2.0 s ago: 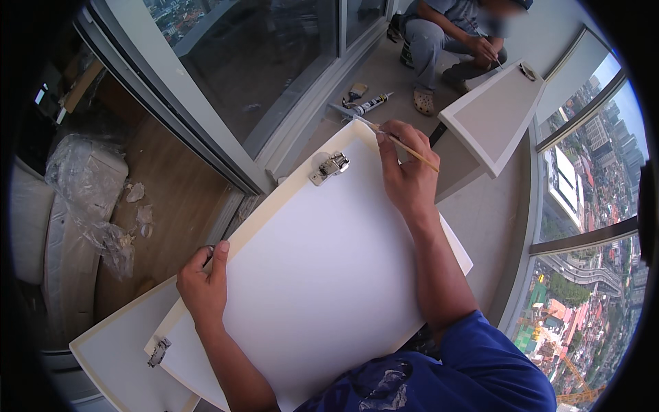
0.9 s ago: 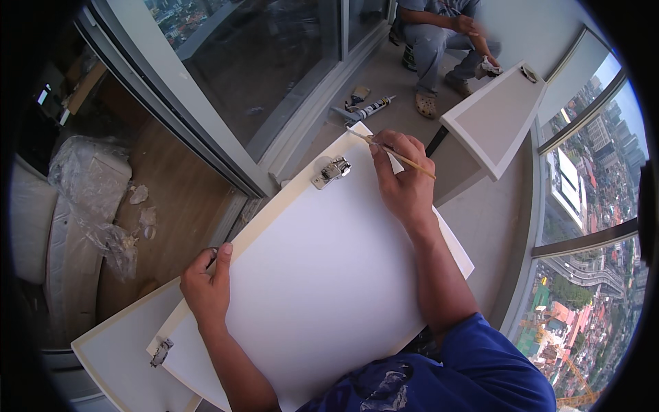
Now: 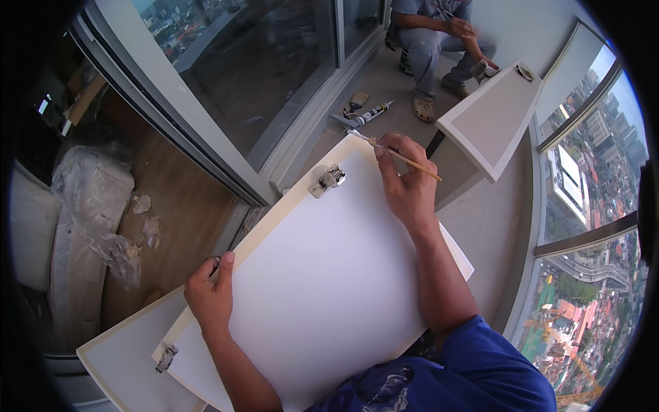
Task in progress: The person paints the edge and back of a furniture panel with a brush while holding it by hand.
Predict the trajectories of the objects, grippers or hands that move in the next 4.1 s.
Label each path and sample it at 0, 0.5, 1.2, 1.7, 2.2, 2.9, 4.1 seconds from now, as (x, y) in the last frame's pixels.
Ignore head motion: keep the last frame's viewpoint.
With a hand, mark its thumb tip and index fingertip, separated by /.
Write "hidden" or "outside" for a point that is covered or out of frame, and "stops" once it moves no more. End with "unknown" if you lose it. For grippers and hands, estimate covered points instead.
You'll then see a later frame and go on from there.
thin wooden paintbrush: (395, 154) (390, 159) (390, 157) (390, 155) (389, 155) (393, 153) (374, 132)
right hand: (378, 151)/(380, 141) (376, 155)/(376, 146) (373, 152)/(377, 144) (373, 152)/(378, 145) (373, 149)/(376, 142) (378, 148)/(380, 141) (361, 131)/(351, 128)

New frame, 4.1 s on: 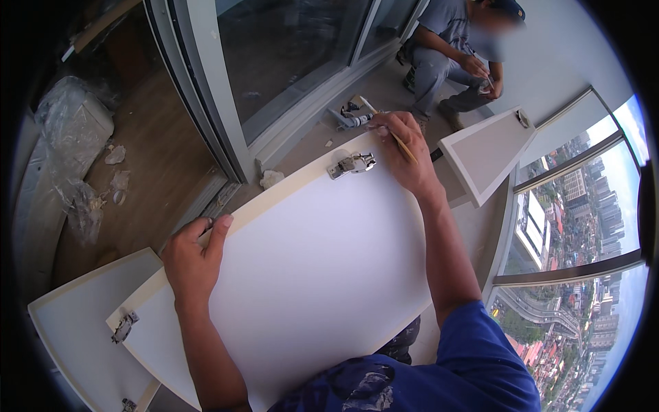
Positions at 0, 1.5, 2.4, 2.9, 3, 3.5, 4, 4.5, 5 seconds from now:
white cabinet door panel with hinges: (301, 266) (303, 265) (290, 271) (295, 270) (302, 268) (304, 267) (305, 280) (293, 286) (288, 279)
thin wooden paintbrush: (392, 134) (453, 271) (424, 271) (412, 271) (422, 284) (429, 303) (477, 271) (439, 115) (413, 122)
left hand: (228, 217)/(210, 227) (197, 210)/(188, 222) (191, 207)/(177, 217) (197, 204)/(183, 216) (203, 199)/(188, 210) (206, 197)/(191, 206) (222, 210)/(203, 222) (230, 213)/(213, 226) (229, 215)/(211, 235)
right hand: (381, 130)/(371, 125) (452, 269)/(449, 265) (387, 270)/(386, 267) (405, 276)/(405, 274) (418, 284)/(418, 281) (431, 303)/(430, 301) (477, 268)/(473, 265) (429, 109)/(423, 111) (401, 120)/(397, 116)

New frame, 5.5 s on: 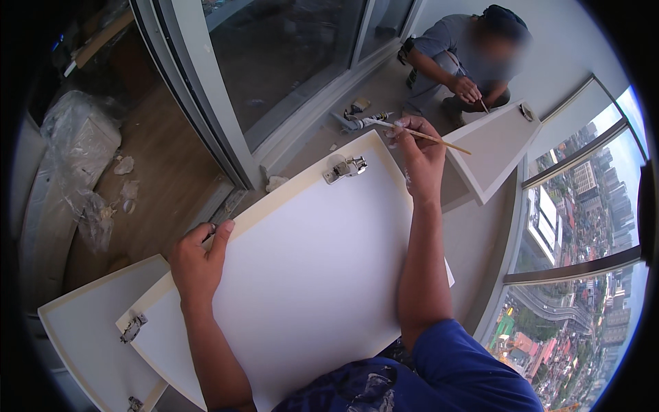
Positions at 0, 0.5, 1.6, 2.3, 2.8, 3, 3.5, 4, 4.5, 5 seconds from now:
thin wooden paintbrush: (419, 134) (421, 136) (418, 134) (418, 135) (405, 132) (399, 129) (399, 126) (402, 145) (396, 146) (402, 144)
right hand: (400, 127)/(395, 125) (402, 131)/(397, 130) (397, 131)/(392, 129) (397, 124)/(393, 123) (388, 117)/(383, 114) (381, 116)/(376, 112) (380, 113)/(375, 109) (378, 146)/(373, 144) (374, 147)/(370, 143) (379, 145)/(373, 141)

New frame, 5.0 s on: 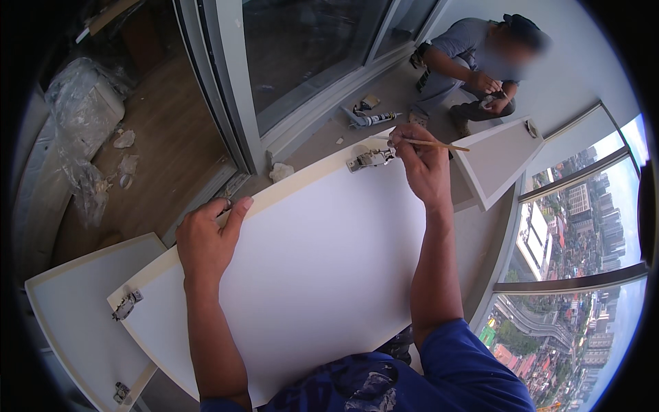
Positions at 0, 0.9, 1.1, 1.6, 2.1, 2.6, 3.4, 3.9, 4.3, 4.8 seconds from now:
white cabinet door panel with hinges: (297, 264) (297, 263) (297, 263) (297, 264) (296, 264) (297, 264) (294, 273) (285, 277) stops
thin wooden paintbrush: (420, 142) (418, 144) (420, 142) (425, 142) (436, 136) (438, 137) (460, 146) (415, 130) (414, 123) (411, 123)
left hand: (247, 199)/(228, 217) (247, 201)/(228, 212) (247, 201)/(227, 213) (247, 202)/(227, 214) (248, 200)/(228, 217) (247, 198)/(228, 220) (248, 197)/(228, 212) (253, 198)/(233, 205) stops
right hand: (399, 141)/(392, 136) (397, 142)/(392, 136) (393, 140)/(387, 138) (402, 140)/(397, 135) (416, 133)/(410, 131) (419, 133)/(414, 129) (446, 132)/(435, 130) (395, 132)/(387, 127) (394, 128)/(386, 124) (393, 126)/(386, 124)

